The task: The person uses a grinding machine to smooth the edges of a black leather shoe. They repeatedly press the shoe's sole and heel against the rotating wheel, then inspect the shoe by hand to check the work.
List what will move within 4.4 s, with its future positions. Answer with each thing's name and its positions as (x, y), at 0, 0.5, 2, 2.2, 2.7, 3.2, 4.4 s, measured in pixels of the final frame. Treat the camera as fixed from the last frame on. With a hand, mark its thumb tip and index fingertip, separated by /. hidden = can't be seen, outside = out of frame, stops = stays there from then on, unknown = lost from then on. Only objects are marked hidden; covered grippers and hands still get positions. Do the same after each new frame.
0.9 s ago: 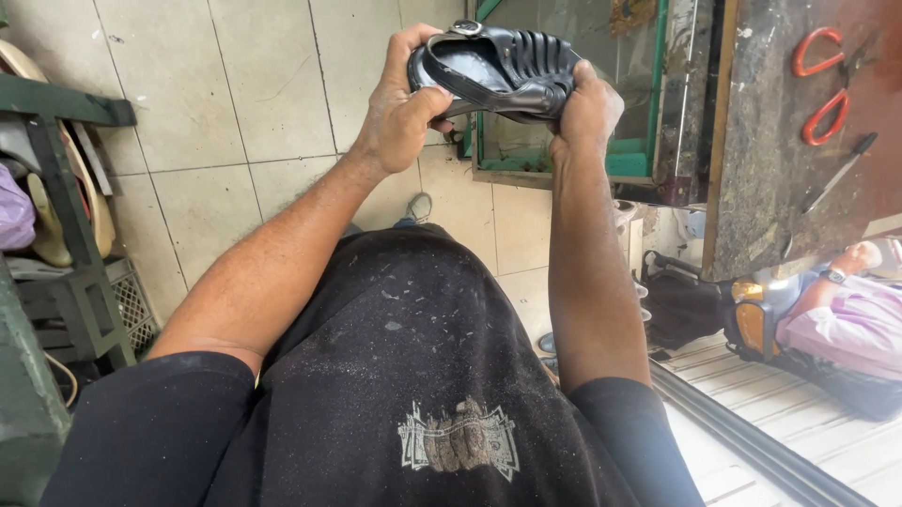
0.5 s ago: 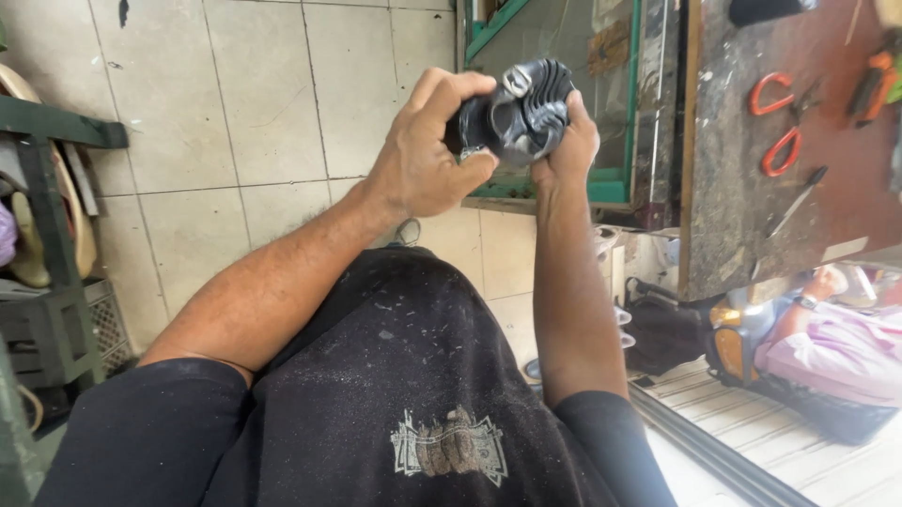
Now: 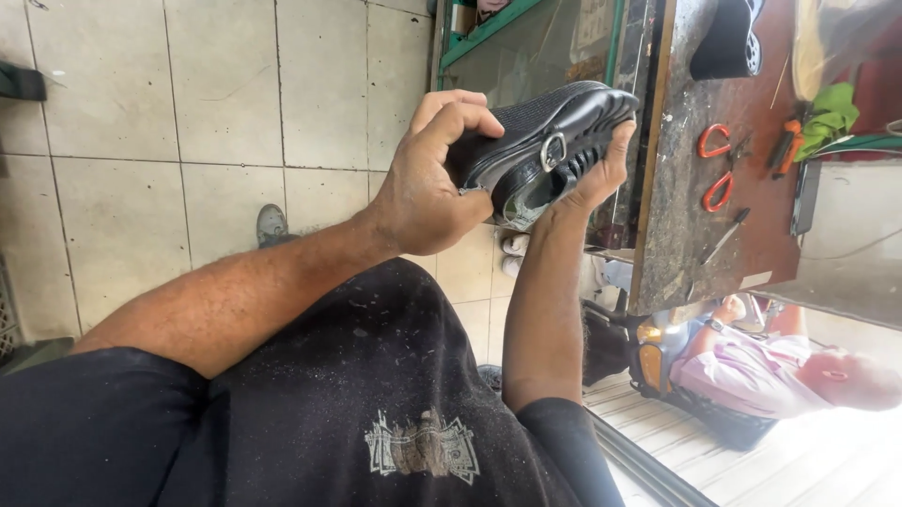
black leather strappy sandal: (557, 162) (554, 114) (513, 293) (507, 302) (519, 302) (513, 287) (505, 275)
black wedge shoe sole: (514, 127) (488, 109) (487, 269) (484, 276) (506, 273) (505, 262) (501, 251)
left hand: (487, 192)/(499, 138) (485, 137)/(508, 100) (406, 346)/(414, 356) (449, 377)/(420, 345) (494, 308)/(482, 275) (481, 301)/(468, 275) (483, 290)/(472, 262)
right hand: (630, 125)/(599, 106) (617, 99)/(607, 99) (589, 250)/(598, 227) (576, 259)/(587, 239) (574, 273)/(588, 251) (578, 287)/(569, 242) (533, 261)/(543, 225)

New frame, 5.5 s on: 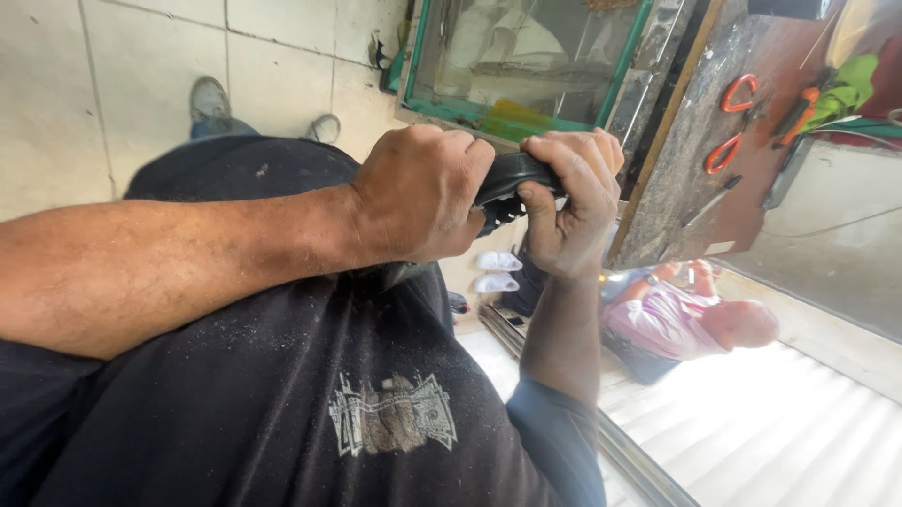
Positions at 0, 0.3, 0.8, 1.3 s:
black leather strappy sandal: (500, 207) (477, 56) (728, 142) (781, 255)
black wedge shoe sole: (500, 172) (575, 156) (693, 131) (741, 138)
left hand: (471, 200)/(466, 181) (455, 46)/(448, 44) (768, 108)/(710, 93) (747, 126)/(745, 107)
right hand: (516, 187)/(525, 140) (615, 126)/(665, 82) (645, 223)/(672, 193) (728, 320)/(737, 258)

